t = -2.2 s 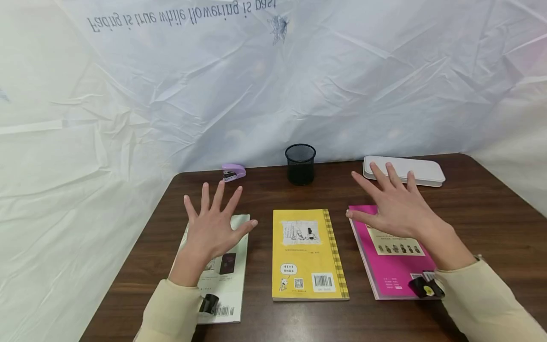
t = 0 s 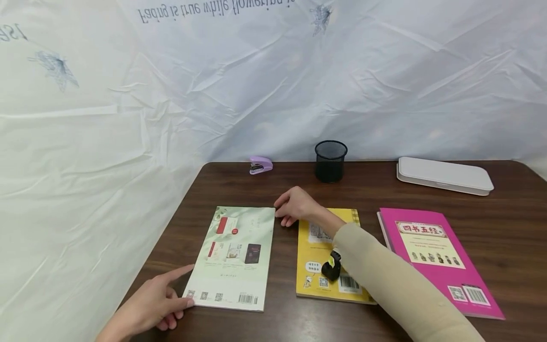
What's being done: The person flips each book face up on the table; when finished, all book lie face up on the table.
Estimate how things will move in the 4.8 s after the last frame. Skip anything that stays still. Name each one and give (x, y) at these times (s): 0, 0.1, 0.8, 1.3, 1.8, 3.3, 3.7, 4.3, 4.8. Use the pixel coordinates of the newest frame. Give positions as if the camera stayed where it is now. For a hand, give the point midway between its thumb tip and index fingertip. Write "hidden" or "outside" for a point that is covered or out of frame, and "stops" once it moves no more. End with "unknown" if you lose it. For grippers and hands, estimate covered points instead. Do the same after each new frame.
white and pale green book: (234, 254) (234, 254) (234, 254) (235, 254) (237, 255) (231, 249) (228, 244) (227, 237) (227, 223)
left hand: (192, 287) (191, 288) (191, 286) (191, 287) (194, 287) (197, 290) (198, 289) (191, 287) (180, 275)
right hand: (275, 212) (275, 212) (275, 214) (276, 209) (276, 209) (276, 204) (275, 201) (274, 197) (274, 182)

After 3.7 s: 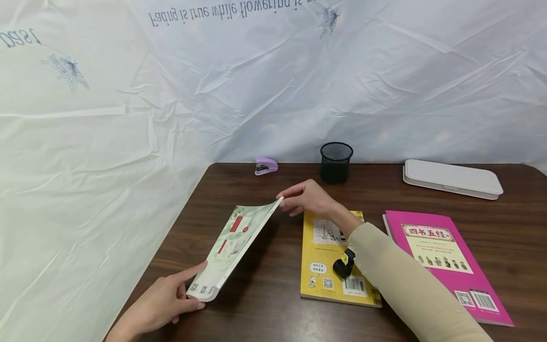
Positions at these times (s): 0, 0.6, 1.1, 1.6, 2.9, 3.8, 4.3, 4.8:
white and pale green book: (234, 243) (233, 236) (233, 223) (228, 214) (229, 210) (241, 215) (249, 224) (251, 234)
left hand: (205, 287) (198, 285) (187, 273) (179, 246) (175, 237) (184, 244) (194, 252) (197, 259)
right hand: (280, 202) (280, 197) (280, 183) (280, 171) (286, 171) (290, 175) (292, 183) (290, 194)

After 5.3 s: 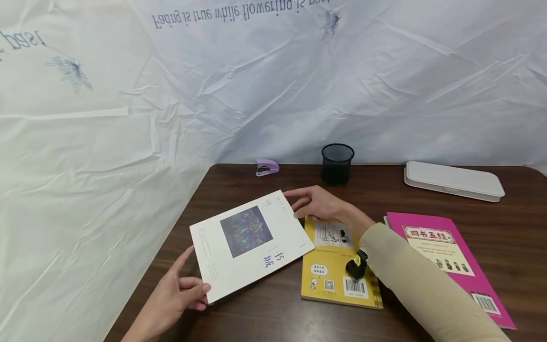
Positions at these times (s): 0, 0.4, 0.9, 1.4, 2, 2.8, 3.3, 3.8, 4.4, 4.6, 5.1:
white and pale green book: (254, 242) (255, 244) (255, 250) (255, 252) (256, 254) (254, 253) (253, 253) (249, 253) (246, 253) (244, 251) (243, 248)
left hand: (200, 268) (202, 272) (204, 281) (205, 283) (200, 271) (195, 253) (197, 257) (194, 268) (191, 279) stops
right hand: (290, 206) (290, 209) (289, 214) (289, 218) (294, 218) (310, 246) (309, 245) (305, 235) (298, 224) (296, 221) (290, 217)

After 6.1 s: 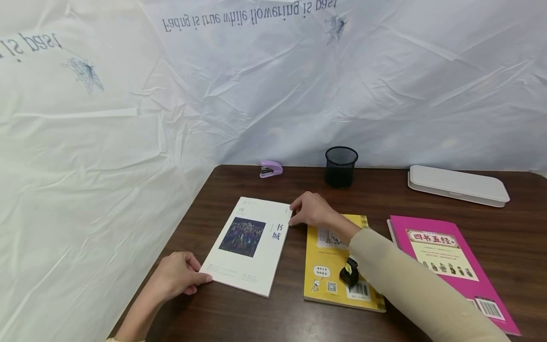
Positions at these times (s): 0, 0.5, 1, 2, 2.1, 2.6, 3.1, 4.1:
white and pale green book: (250, 242) (250, 240) (252, 237) (253, 228) (253, 227) (253, 224) stops
left hand: (203, 279) (205, 277) (214, 263) (219, 252) (220, 251) (220, 247) (219, 245) (221, 241)
right hand: (290, 216) (290, 215) (291, 213) (289, 211) (289, 210) (289, 208) (289, 207) (294, 201)

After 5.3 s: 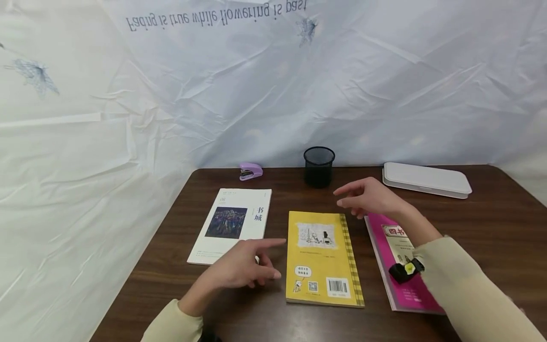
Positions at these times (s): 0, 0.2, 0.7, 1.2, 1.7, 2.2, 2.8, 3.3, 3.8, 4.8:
left hand: (285, 262) (289, 267) (294, 275) (295, 278) (292, 273) (291, 272) (291, 273) (290, 273) (291, 273) (295, 276)
right hand: (339, 201) (344, 206) (347, 215) (348, 218) (349, 217) (350, 216) (351, 212) stops

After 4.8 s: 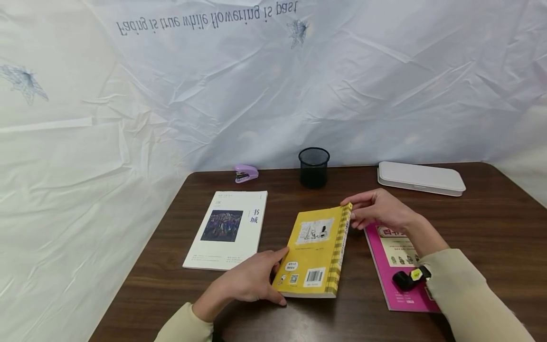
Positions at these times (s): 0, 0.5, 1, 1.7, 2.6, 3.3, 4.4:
yellow book: (314, 251) (312, 245) (309, 234) (306, 220) (302, 220) (294, 226) (294, 238)
left hand: (291, 278) (285, 275) (279, 269) (268, 245) (260, 222) (251, 232) (254, 249)
right hand: (349, 212) (350, 208) (350, 199) (355, 188) (349, 191) (337, 205) (332, 217)

